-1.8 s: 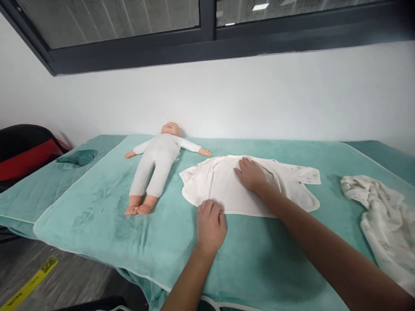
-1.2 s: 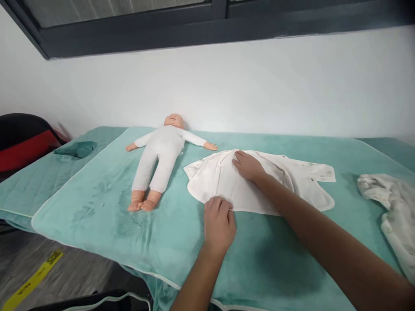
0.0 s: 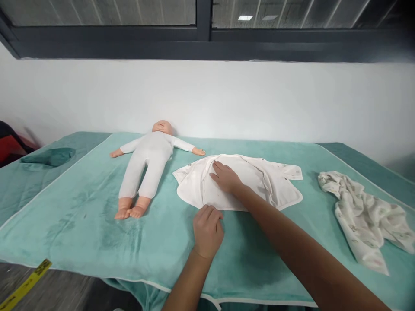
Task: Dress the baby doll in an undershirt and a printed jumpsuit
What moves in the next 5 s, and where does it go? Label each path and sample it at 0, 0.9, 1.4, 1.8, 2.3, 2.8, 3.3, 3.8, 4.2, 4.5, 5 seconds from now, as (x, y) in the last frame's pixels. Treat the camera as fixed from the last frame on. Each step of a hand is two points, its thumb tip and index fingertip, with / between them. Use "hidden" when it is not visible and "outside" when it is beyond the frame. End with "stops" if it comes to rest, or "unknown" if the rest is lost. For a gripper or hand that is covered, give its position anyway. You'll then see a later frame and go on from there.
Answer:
baby doll: (152, 155) (152, 155) (152, 155) (152, 155) (152, 155) (152, 155) (152, 155) (150, 150) (163, 133) (242, 158) (241, 173)
left hand: (213, 216)/(222, 224) (212, 218)/(221, 224) (211, 218)/(220, 223) (211, 218)/(220, 222) (210, 218)/(219, 222) (203, 219)/(213, 225) (140, 203)/(140, 191) (152, 189)/(143, 184) (162, 186)/(153, 179) (257, 231)/(246, 216) (262, 233)/(251, 222)
right hand: (211, 175)/(212, 166) (218, 177)/(218, 167) (232, 174)/(234, 165) (234, 167)/(239, 159) (240, 179)/(245, 169) (239, 211)/(240, 193) (173, 143)/(182, 138) (153, 133)/(156, 138) (169, 107)/(172, 117) (238, 119)/(230, 123) (238, 143)/(231, 138)

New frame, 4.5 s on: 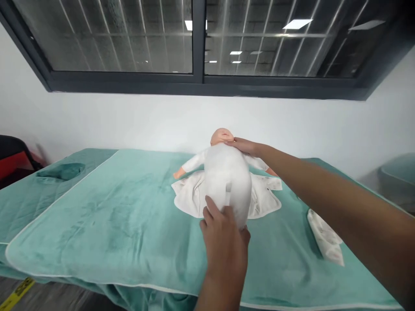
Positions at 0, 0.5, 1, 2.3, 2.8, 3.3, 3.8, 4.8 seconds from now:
baby doll: (226, 171) (229, 184) (225, 188) (232, 192) (231, 194) (230, 192) (231, 191) (228, 189)
printed long-sleeved baby shirt: (257, 195) (257, 195) (257, 195) (209, 199) (207, 198) (204, 198) (204, 199) (245, 197)
left hand: (237, 228)/(229, 216) (245, 234)/(236, 224) (229, 217)/(225, 208) (190, 179)/(190, 181) (195, 182)/(195, 182) (201, 185)/(202, 184) (200, 187)/(205, 180) (209, 160)/(211, 153)
right hand: (223, 142)/(218, 144) (225, 159)/(221, 155) (220, 158)/(224, 150) (205, 173)/(207, 171) (206, 176)/(207, 173) (205, 176)/(206, 176) (246, 169)/(248, 172) (240, 179)/(240, 166)

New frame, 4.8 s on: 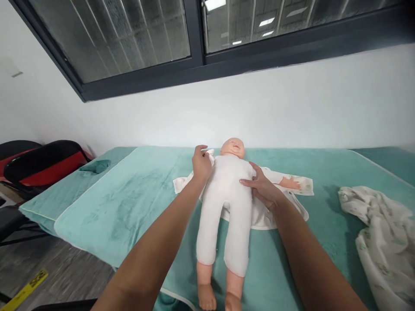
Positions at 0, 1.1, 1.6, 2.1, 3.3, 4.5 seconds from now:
baby doll: (228, 190) (228, 196) (229, 198) (230, 205) (221, 201) (223, 201)
printed long-sleeved baby shirt: (253, 200) (221, 187) (218, 191) (259, 202) (262, 192) (210, 191)
left hand: (206, 156)/(208, 147) (199, 212)/(205, 198) (200, 222)/(201, 228) (253, 172)/(257, 170) (249, 172)/(249, 163) (196, 202)/(200, 192)
right hand: (241, 180)/(248, 162) (239, 176)/(245, 165) (238, 177)/(245, 165) (289, 176)/(290, 176) (292, 159)/(282, 162) (241, 182)/(236, 182)

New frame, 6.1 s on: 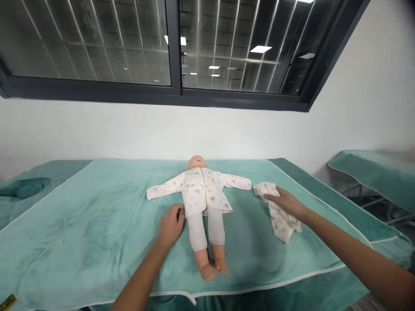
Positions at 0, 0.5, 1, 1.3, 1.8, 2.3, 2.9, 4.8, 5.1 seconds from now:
printed baby pants: hidden (201, 212) (209, 228) (212, 220) (202, 259) (193, 233) (200, 233) (220, 258) (211, 236)
left hand: (182, 212)/(185, 211) (189, 197)/(185, 184) (196, 194)/(189, 182) (194, 186)/(190, 182) (202, 211)/(202, 203) (195, 200)/(201, 192) (204, 221)/(209, 205) (227, 243)/(229, 228) (210, 205)/(215, 200)

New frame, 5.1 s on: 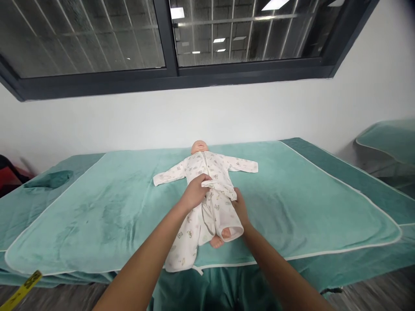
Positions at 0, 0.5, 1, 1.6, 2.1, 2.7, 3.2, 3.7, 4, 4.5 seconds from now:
printed baby pants: (206, 218) (210, 212) (207, 207) (202, 204) (201, 205) (200, 210) (202, 204) (199, 207) (200, 209) (200, 204)
left hand: (208, 189)/(214, 184) (203, 192)/(196, 184) (203, 199)/(189, 181) (211, 206)/(208, 212) (212, 198)/(211, 202) (196, 202)/(195, 204) (203, 191)/(201, 188) (188, 181)/(188, 187) (189, 185)/(188, 187) (193, 185)/(195, 182)
right hand: (227, 198)/(226, 193) (225, 191)/(226, 187) (220, 191)/(217, 183) (219, 191)/(216, 183) (221, 186)/(219, 182) (198, 189)/(201, 186) (200, 181)/(196, 175) (197, 190)/(189, 185) (199, 196)/(193, 193) (197, 189)/(188, 187)

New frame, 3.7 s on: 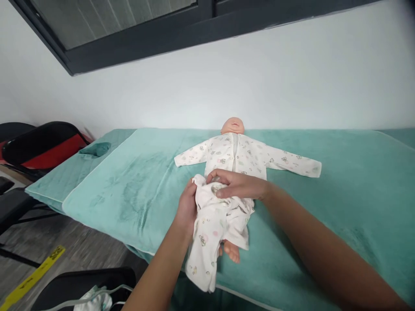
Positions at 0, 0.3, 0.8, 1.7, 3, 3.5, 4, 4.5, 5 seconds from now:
baby doll: (232, 166) (232, 166) (232, 166) (232, 166) (235, 183) (232, 182) stops
printed baby pants: (216, 223) (217, 226) (218, 220) (219, 219) (228, 251) (221, 251) (213, 236) (211, 218) (215, 214)
left hand: (205, 181)/(206, 187) (207, 187)/(205, 187) (212, 189)/(216, 182) (208, 184)/(219, 184) (210, 248)/(207, 237) unknown
right hand: (217, 198)/(207, 186) (218, 209)/(210, 198) (216, 199)/(206, 190) (216, 196)/(208, 191) (223, 229)/(223, 222) (219, 224)/(229, 219) (215, 218)/(218, 217) (215, 203)/(214, 207) (221, 195)/(221, 194)

